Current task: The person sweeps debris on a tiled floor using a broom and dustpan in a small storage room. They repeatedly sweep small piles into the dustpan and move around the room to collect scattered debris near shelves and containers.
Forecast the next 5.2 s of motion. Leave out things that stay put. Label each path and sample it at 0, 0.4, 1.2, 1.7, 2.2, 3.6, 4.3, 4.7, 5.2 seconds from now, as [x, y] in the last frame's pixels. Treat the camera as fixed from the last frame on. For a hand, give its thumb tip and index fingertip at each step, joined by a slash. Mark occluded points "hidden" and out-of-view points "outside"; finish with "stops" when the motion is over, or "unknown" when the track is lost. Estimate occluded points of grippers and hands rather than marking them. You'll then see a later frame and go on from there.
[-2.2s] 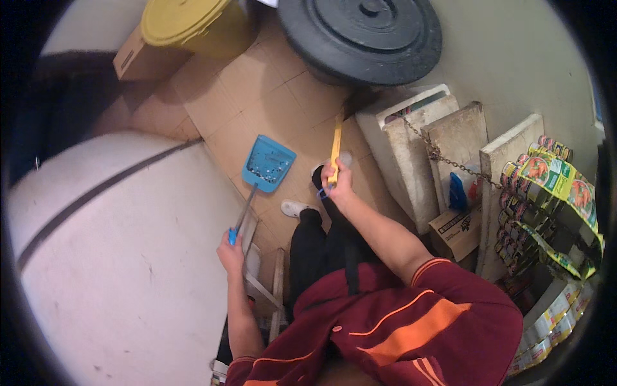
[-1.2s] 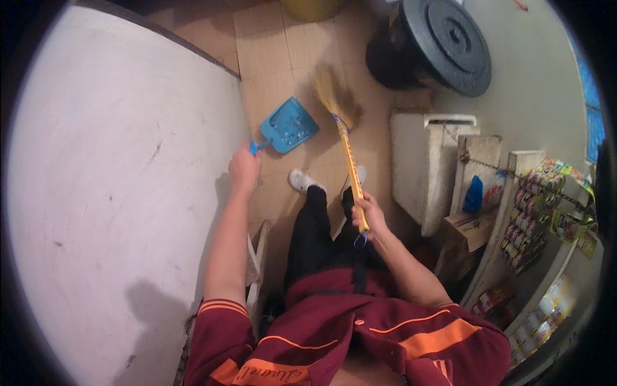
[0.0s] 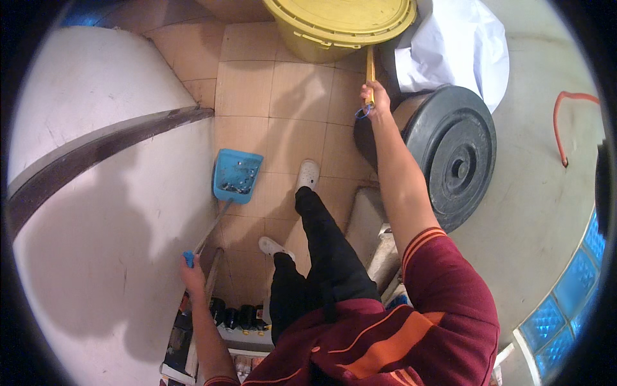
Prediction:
straw broom with yellow handle: [371, 64] [348, 109] [268, 190] [253, 193] [241, 60] [232, 88] [282, 134] [268, 200] [280, 222]
blue long-handled dustpan: [236, 177] [235, 174] [213, 200] [200, 213] [210, 176] [202, 175] [199, 208] [201, 220] [219, 227]
left hand: [195, 255]/[185, 255] [192, 243]/[182, 243] [193, 257]/[186, 257] [200, 248]/[193, 245] [198, 251]/[192, 253] [203, 254]/[196, 257] [200, 251]/[193, 250] [199, 247]/[194, 244] [203, 251]/[196, 250]
right hand: [368, 82]/[370, 82] [356, 162]/[357, 153] [298, 252]/[304, 233] [303, 245]/[303, 227] [265, 86]/[264, 85] [303, 134]/[299, 115] [323, 190]/[324, 172] [308, 267]/[312, 245] [317, 267]/[318, 248]

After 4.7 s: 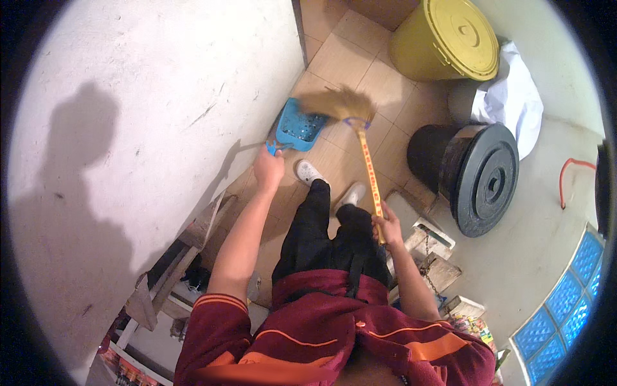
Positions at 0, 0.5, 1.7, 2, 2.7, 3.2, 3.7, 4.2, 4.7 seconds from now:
straw broom with yellow handle: [363, 143] [357, 169] [349, 215] [308, 233] [302, 255] [303, 254] [333, 185] [307, 185] [261, 251]
blue long-handled dustpan: [300, 126] [303, 139] [257, 218] [253, 223] [256, 224] [256, 224] [254, 227] [261, 245] [252, 266]
left hand: [279, 151]/[270, 148] [274, 161]/[263, 159] [224, 262]/[217, 259] [224, 257]/[218, 255] [220, 261]/[213, 255] [221, 261]/[215, 256] [234, 277]/[228, 273] [256, 306]/[250, 307] [263, 318]/[260, 320]
right hand: [375, 216]/[381, 199] [370, 226]/[375, 209] [355, 258]/[362, 245] [320, 268]/[323, 257] [316, 298]/[320, 286] [309, 286]/[311, 280] [334, 222]/[338, 212] [330, 221]/[332, 212] [296, 278]/[297, 269]

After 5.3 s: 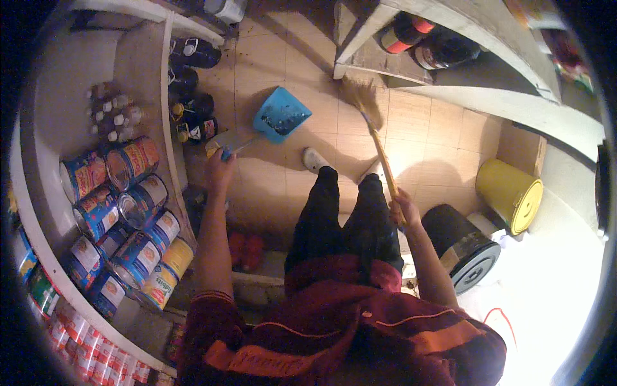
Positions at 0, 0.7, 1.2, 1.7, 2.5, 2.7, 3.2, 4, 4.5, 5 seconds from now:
straw broom with yellow handle: [377, 143] [314, 111] [282, 41] [288, 61] [247, 96] [220, 101] [278, 84] [289, 94] [273, 87] [267, 88]
blue long-handled dustpan: [281, 115] [278, 116] [249, 113] stops
left hand: [234, 155]/[223, 150] [230, 155]/[221, 153] [218, 179]/[214, 179] [212, 149]/[206, 153] [249, 98]/[240, 95] [199, 95]/[206, 93] [164, 103]/[169, 102] [169, 54]/[155, 50] stops
right hand: [394, 194]/[392, 187] [359, 168]/[358, 152] [290, 61]/[292, 64] [309, 92]/[314, 87] [252, 89]/[250, 97] [277, 104]/[275, 80] [293, 104]/[302, 97] [292, 100]/[299, 98] [275, 92]/[283, 91] [267, 95]/[276, 94]

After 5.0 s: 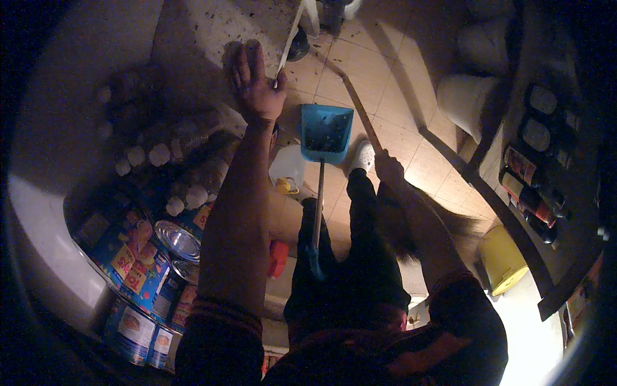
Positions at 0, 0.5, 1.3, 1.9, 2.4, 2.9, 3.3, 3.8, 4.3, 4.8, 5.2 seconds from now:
straw broom with yellow handle: [376, 143] [372, 141] [365, 110] [350, 132] [363, 123] [340, 142] [344, 143] [343, 145] [351, 129] [376, 107] [386, 89]
right hand: [376, 154]/[384, 156] [372, 152]/[379, 153] [363, 120]/[370, 124] [353, 145]/[359, 145] [364, 133]/[369, 137] [345, 152]/[346, 146] [349, 157]/[355, 154] [347, 160]/[351, 152] [352, 143]/[359, 143] [373, 117]/[381, 122] [383, 96]/[389, 102]

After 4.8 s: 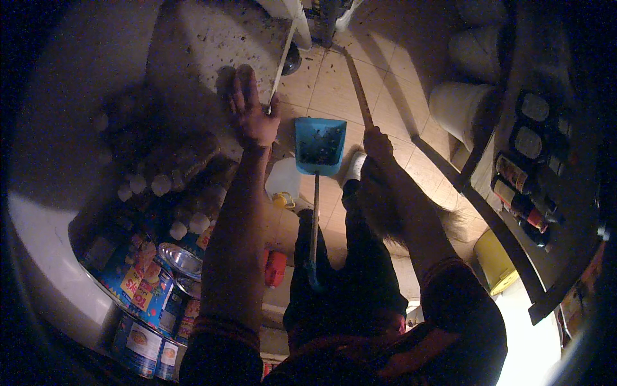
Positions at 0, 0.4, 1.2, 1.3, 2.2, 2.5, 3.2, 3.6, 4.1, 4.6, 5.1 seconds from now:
straw broom with yellow handle: [368, 121] [378, 102] [375, 107] [375, 96] [376, 76] [386, 88] [483, 109] [469, 88] [445, 76] [405, 106] [409, 125]
blue long-handled dustpan: [319, 147] [319, 147] [319, 147] [319, 147] [319, 147] [319, 147] [319, 147] [319, 147] [320, 147] [316, 119] [318, 116]
left hand: [278, 93]/[252, 70] [278, 93]/[250, 71] [279, 93]/[251, 70] [278, 93]/[251, 70] [276, 95]/[249, 73] [278, 94]/[251, 71] [272, 115]/[255, 91] [298, 251]/[279, 236] [314, 259]/[305, 254] [284, 203]/[276, 203] [283, 182]/[273, 184]
right hand: [366, 131]/[373, 135] [375, 110]/[381, 115] [375, 114]/[381, 119] [375, 105]/[381, 110] [374, 84]/[380, 88] [384, 93]/[388, 94] [457, 103]/[452, 103] [467, 84]/[457, 79] [435, 69]/[442, 60] [414, 120]/[409, 125] [415, 142]/[412, 145]

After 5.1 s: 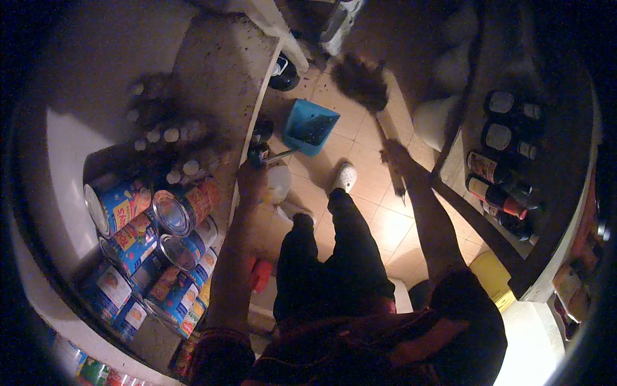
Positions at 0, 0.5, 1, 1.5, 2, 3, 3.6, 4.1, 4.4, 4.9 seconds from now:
straw broom with yellow handle: [380, 127] [365, 137] [359, 130] [356, 104] [353, 110] [368, 163] [317, 141] [341, 179] [326, 198] [340, 183]
blue long-handled dustpan: [309, 127] [310, 128] [297, 138] [298, 136] [296, 136] [296, 140] [295, 142] [315, 184] [311, 205] [312, 208]
left hand: [265, 163]/[257, 165] [271, 166]/[264, 165] [256, 185]/[250, 183] [256, 180]/[252, 182] [252, 178]/[247, 181] [259, 199]/[254, 199] [280, 222]/[273, 219] [306, 275]/[298, 270] [307, 290]/[300, 286] [307, 287]/[299, 283]
right hand: [385, 142]/[384, 146] [369, 152]/[369, 154] [365, 141]/[365, 143] [372, 118]/[369, 116] [376, 120]/[369, 119] [384, 178]/[380, 178] [328, 148]/[328, 152] [347, 187]/[349, 186] [336, 208]/[338, 203] [356, 197]/[356, 192]

